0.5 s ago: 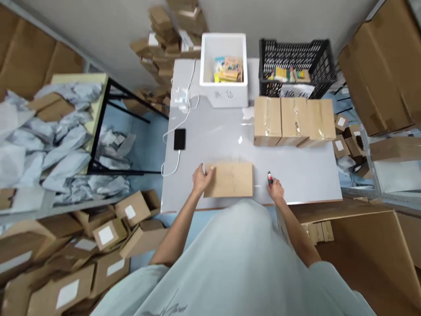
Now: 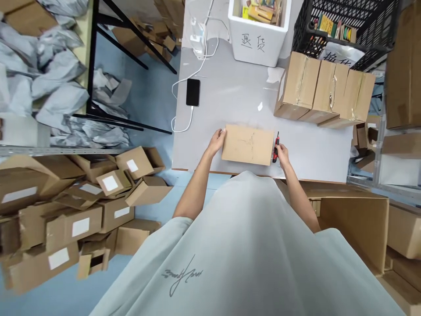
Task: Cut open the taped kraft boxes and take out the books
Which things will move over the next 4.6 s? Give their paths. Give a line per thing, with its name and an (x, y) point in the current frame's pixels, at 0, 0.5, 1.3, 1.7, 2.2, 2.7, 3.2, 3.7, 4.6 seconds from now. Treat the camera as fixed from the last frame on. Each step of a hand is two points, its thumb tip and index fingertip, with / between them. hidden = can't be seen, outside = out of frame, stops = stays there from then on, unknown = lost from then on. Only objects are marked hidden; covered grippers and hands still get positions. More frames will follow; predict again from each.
small taped kraft box: (248, 145) (252, 147) (254, 149) (253, 150) (253, 150) (254, 148) (252, 149) (243, 149) (268, 151)
red and black utility knife: (276, 148) (282, 148) (278, 149) (243, 150) (236, 150) (229, 148) (280, 152) (294, 154) (289, 143)
right hand: (274, 143)/(276, 146) (283, 145)/(282, 145) (276, 153)/(277, 148) (246, 152)/(250, 150) (240, 153)/(244, 150) (240, 148)/(240, 150) (278, 153)/(278, 155) (286, 151)/(289, 155) (283, 143)/(288, 150)

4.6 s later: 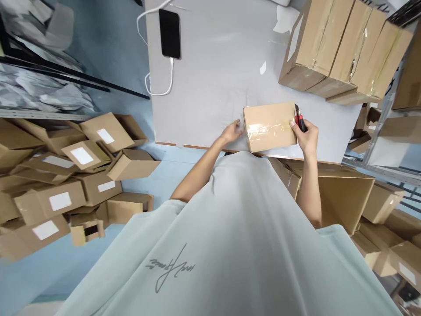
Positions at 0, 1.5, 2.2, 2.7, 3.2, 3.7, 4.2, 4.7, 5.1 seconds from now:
red and black utility knife: (300, 119) (252, 143) (252, 151) (250, 147) (266, 160) (292, 147) (295, 146) (291, 143) (290, 137)
left hand: (245, 126)/(243, 118) (251, 123)/(252, 116) (249, 125)/(251, 119) (252, 125)/(250, 117) (257, 118)/(252, 110) (258, 111)/(255, 102) (293, 129)/(293, 122) stops
right hand: (291, 119)/(294, 127) (251, 152)/(256, 141) (253, 159)/(256, 155) (257, 158)/(255, 155) (271, 163)/(268, 155) (286, 142)/(285, 143) (292, 147)/(291, 141) stops

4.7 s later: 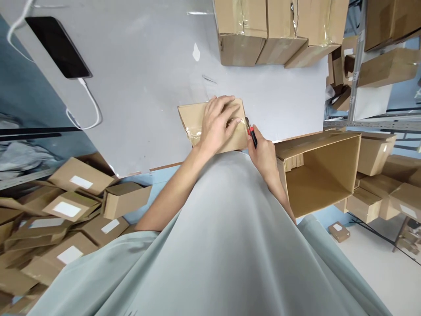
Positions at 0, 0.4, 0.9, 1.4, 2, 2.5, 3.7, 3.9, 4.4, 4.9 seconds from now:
small taped kraft box: (214, 126) (212, 125) (212, 127) (183, 133) (210, 123) (206, 122) (210, 122) (209, 123) (197, 127) (234, 118)
red and black utility knife: (252, 133) (247, 127) (260, 144) (256, 133) (252, 122) (193, 132) (248, 117) (289, 107) (244, 127) (264, 109)
left hand: (246, 120)/(242, 109) (245, 121)/(243, 109) (238, 123)/(237, 109) (163, 135)/(163, 116) (175, 135)/(175, 120) (190, 140)/(184, 123) (186, 139)/(181, 123) (184, 139)/(177, 124) (161, 141)/(151, 129) (214, 133)/(205, 110)
right hand: (248, 139)/(252, 126) (248, 136)/(251, 129) (256, 146)/(257, 141) unknown

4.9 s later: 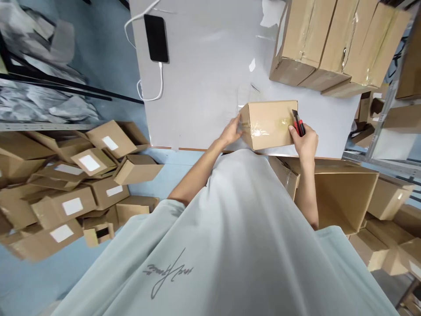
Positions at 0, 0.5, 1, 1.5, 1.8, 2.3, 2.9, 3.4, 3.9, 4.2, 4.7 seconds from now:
small taped kraft box: (268, 125) (265, 125) (260, 125) (260, 124) (260, 125) (260, 128) (263, 129) stops
red and black utility knife: (299, 124) (291, 126) (291, 131) (246, 137) (243, 135) (245, 144) (249, 156) (249, 139) (262, 129) (258, 143) (261, 133)
left hand: (245, 132)/(244, 112) (246, 129)/(243, 103) (238, 122)/(241, 101) (241, 114)/(243, 109) (243, 116)/(244, 108) (245, 118)/(247, 108) (246, 119)/(250, 114) (248, 120)/(251, 113) (248, 118)/(253, 112) (247, 120)/(255, 112) (251, 117)/(252, 110)
right hand: (290, 126)/(295, 127) (285, 127)/(288, 127) (286, 134)/(293, 125) (245, 144)/(248, 134) (240, 146)/(248, 133) (248, 152)/(249, 147) (250, 164)/(253, 156) (250, 144)/(250, 140) (238, 134)/(244, 140) (225, 143)/(235, 143) (242, 130)/(252, 137)

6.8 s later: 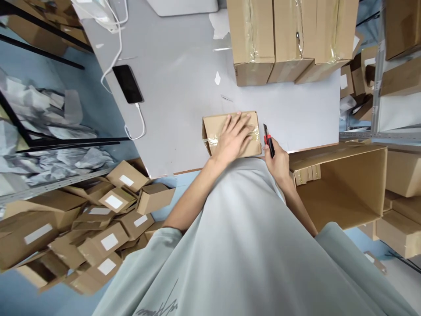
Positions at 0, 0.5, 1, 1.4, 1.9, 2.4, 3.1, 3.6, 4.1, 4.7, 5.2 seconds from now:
small taped kraft box: (232, 135) (230, 134) (232, 139) (231, 136) (233, 138) (235, 137) (261, 130) (230, 136) (226, 134) (224, 134) (230, 137)
red and black utility knife: (269, 142) (262, 144) (256, 150) (252, 150) (258, 144) (263, 139) (299, 135) (259, 148) (233, 130) (172, 151) (164, 155)
left hand: (254, 137)/(258, 128) (255, 139)/(257, 129) (256, 140)/(259, 133) (252, 137)/(256, 131) (222, 136)/(218, 117) (212, 139)/(206, 122) (232, 131)/(229, 134) (206, 133)/(201, 146) (203, 144)/(201, 145) (207, 144)/(205, 145) (211, 147)/(210, 148)
right hand: (267, 146)/(264, 139) (262, 147)/(261, 137) (261, 156)/(263, 150) (259, 157)/(261, 153) (263, 147)/(266, 148) (265, 145)/(266, 145) (297, 137)/(297, 138) (256, 143)/(258, 141) (247, 130)/(249, 124) (202, 143)/(212, 142) (199, 153)/(208, 148)

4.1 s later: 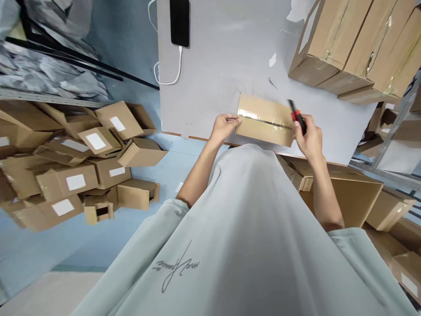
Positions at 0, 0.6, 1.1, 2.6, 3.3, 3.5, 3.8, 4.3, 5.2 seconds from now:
small taped kraft box: (266, 119) (266, 118) (269, 123) (258, 118) (257, 117) (258, 121) (259, 119) (260, 123) (263, 119)
red and black utility knife: (297, 118) (237, 114) (234, 114) hidden hidden (313, 135) stops
left hand: (241, 120)/(238, 120) (243, 121)/(241, 121) (245, 126)/(244, 126) (230, 128)/(225, 117) (248, 130)/(233, 108) (251, 124)/(249, 99) (233, 112)/(237, 91) (250, 125)/(251, 123) (249, 115)/(244, 115)
right hand: (296, 124)/(296, 119) (248, 118)/(255, 121) (242, 127)/(248, 126) (287, 114)/(287, 110) (291, 89)/(293, 93) (289, 107)/(295, 104) (270, 129)/(276, 126) (293, 134)/(289, 132) (293, 134)/(289, 130)

